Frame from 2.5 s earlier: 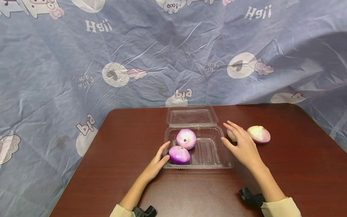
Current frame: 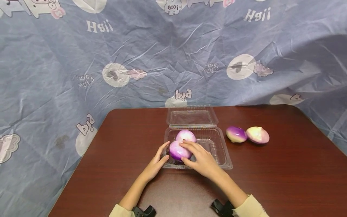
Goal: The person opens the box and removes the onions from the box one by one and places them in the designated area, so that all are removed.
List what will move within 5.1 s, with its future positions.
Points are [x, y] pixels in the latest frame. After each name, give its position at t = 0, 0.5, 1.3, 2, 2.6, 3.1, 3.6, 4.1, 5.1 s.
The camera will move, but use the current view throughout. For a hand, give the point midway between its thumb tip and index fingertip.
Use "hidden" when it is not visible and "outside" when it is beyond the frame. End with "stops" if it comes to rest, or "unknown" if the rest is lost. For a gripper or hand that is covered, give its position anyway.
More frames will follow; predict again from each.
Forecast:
deep purple peeled onion: [181, 151] [194, 141] [229, 141] [244, 149] [243, 152] stops
right hand: [184, 152] [199, 145] [235, 146] [248, 152] [247, 152] [249, 152] [250, 151] [242, 149] [203, 137]

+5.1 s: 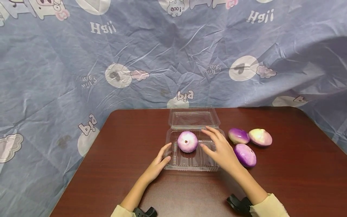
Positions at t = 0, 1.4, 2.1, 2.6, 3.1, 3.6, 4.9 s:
pale lilac peeled onion: [188, 142] [188, 142] [187, 143] [189, 144] [194, 143] [205, 141] [250, 148]
right hand: [205, 138] [190, 142] [191, 142] [193, 143] [198, 143] [210, 142] [257, 149]

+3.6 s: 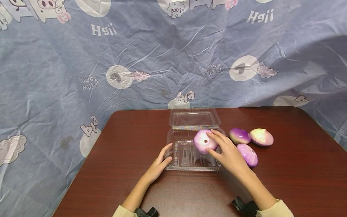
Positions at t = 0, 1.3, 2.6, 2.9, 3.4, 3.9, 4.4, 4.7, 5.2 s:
pale lilac peeled onion: [205, 141] [251, 148] [268, 151] [267, 153] stops
right hand: [211, 142] [258, 149] [276, 150] [275, 151] [277, 151] [278, 150] [276, 142] [266, 135] [253, 131]

